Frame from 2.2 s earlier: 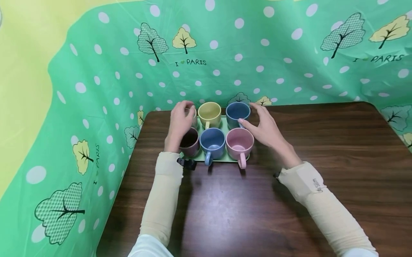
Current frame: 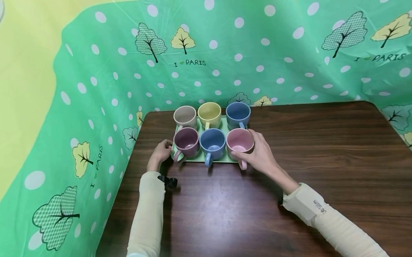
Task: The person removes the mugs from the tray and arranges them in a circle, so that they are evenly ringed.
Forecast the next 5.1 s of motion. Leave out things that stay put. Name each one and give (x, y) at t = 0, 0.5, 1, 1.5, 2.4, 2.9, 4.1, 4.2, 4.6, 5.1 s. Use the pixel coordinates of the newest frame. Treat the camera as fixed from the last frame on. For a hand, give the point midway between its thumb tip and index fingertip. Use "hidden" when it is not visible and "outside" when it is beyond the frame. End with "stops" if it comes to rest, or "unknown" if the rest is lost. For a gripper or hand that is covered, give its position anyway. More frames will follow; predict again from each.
pink mug: (240, 144) (242, 144) (248, 143) (256, 140) (271, 136) (277, 136) (302, 132) (305, 132) (314, 130) (320, 130)
right hand: (247, 141) (250, 140) (255, 139) (265, 135) (281, 130) (287, 130) (316, 126) (319, 126) (329, 124) (335, 123)

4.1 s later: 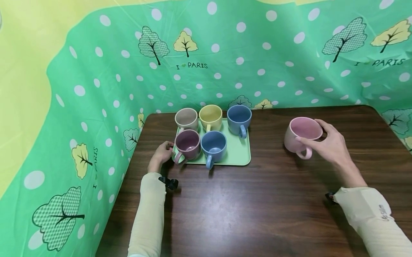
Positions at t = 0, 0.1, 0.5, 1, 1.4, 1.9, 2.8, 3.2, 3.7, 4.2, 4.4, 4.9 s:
pink mug: (303, 135) (305, 135) (315, 133) (321, 133) stops
right hand: (317, 129) (319, 129) (330, 127) (336, 126) (336, 125) (336, 123) (338, 118) (328, 113) (303, 110) (277, 112) (269, 113) (257, 113)

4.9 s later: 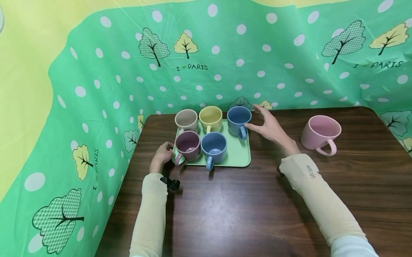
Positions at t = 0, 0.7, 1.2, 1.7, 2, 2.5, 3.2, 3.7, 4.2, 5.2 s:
blue mug: (239, 120) (239, 121) (240, 121) (246, 122) (252, 123) (262, 127) (277, 135) (288, 140) (299, 144) (320, 158)
right hand: (257, 114) (248, 114) (248, 117) (255, 117) (261, 118) (272, 122) (289, 129) (301, 135) (312, 139) (335, 154)

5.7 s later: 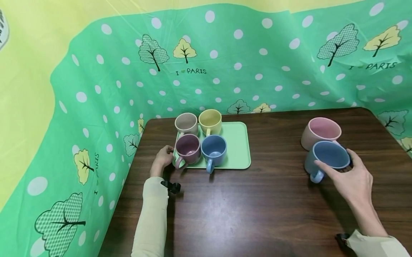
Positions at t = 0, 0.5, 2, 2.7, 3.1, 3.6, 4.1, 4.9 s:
right hand: (342, 156) (346, 155) (347, 152) (347, 152) (349, 148) (339, 138) (301, 130) (256, 133)

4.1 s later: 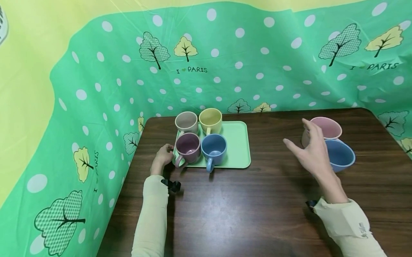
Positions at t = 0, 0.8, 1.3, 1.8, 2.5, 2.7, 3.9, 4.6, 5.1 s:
blue mug: (214, 149) (214, 149) (214, 149) (214, 149) (214, 150) (216, 151) (258, 153) (284, 164) (295, 169)
right hand: (302, 130) (256, 132) (234, 139) (224, 143) (222, 145) (223, 147) (267, 150) (295, 160) (307, 165)

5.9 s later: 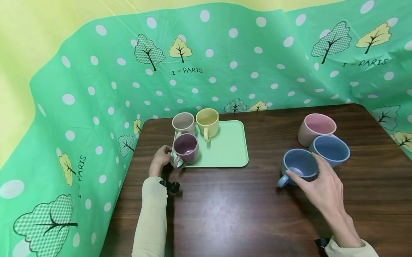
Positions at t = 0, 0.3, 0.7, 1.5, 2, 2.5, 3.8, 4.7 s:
blue mug: (300, 167) (303, 167) (304, 167) (308, 169) (311, 169) (315, 170) stops
right hand: (308, 164) (311, 164) (313, 165) (316, 168) (320, 168) (325, 169) (331, 171) (329, 164)

